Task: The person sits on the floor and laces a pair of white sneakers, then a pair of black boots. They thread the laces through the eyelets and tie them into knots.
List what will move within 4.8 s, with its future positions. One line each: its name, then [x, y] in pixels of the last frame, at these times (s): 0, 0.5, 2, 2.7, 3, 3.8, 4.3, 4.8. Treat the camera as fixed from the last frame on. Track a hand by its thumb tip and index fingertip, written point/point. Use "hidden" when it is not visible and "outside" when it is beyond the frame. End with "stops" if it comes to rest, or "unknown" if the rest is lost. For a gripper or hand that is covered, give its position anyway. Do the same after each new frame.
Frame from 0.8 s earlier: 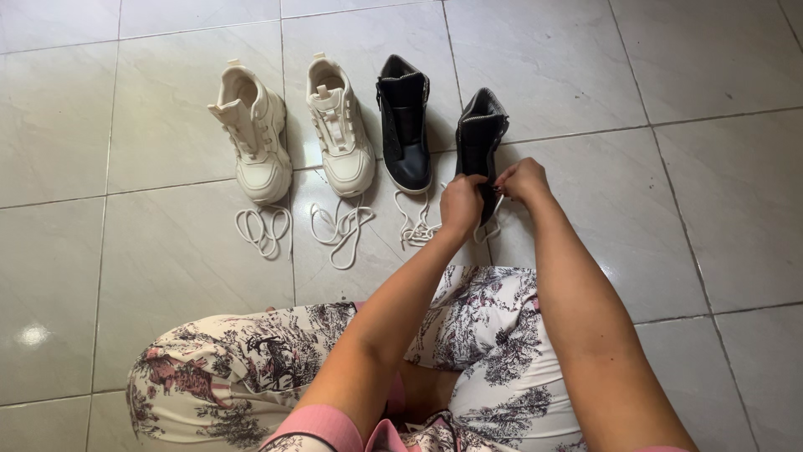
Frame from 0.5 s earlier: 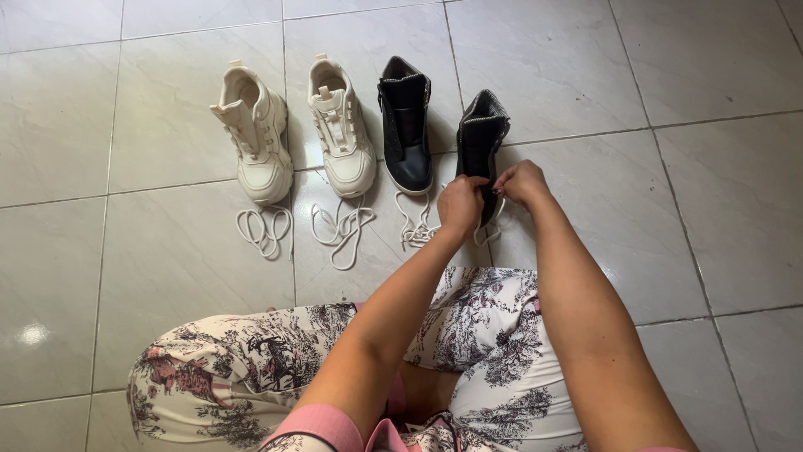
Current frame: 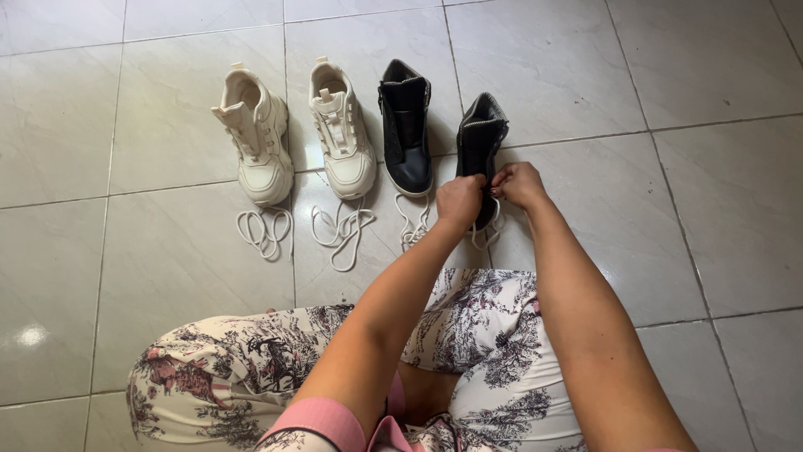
white shoelace: [489, 223] [487, 225] [474, 161] [474, 166] [479, 166] [479, 162] [497, 168] [482, 174]
left hand: [478, 185]/[483, 183] [470, 180]/[472, 178] [475, 175]/[475, 158] [477, 170]/[472, 178] [462, 169]/[471, 159] [481, 178]/[484, 173] [477, 219]/[493, 214] [424, 107]/[438, 102]
right hand: [495, 191]/[495, 186] [492, 187]/[503, 170] [491, 183]/[491, 178] [484, 187]/[475, 178] [483, 175]/[479, 174] [491, 158]/[489, 157] [520, 130]/[515, 124] [493, 178]/[490, 176]

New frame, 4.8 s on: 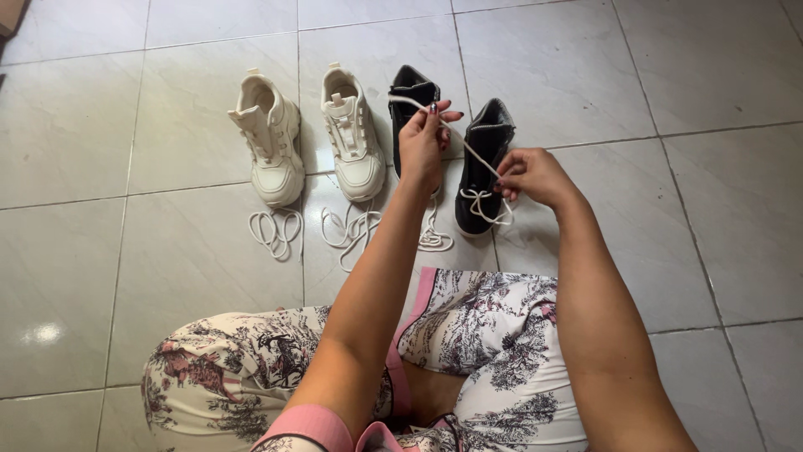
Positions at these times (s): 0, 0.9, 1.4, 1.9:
white shoelace: [489, 176] [487, 194] stops
left hand: [432, 109]/[446, 104] [482, 166]/[477, 178] [483, 169]/[479, 145] [490, 155]/[491, 148]
right hand: [500, 180]/[498, 177] [490, 156]/[486, 145] [491, 153]/[491, 150] [498, 142]/[500, 145]

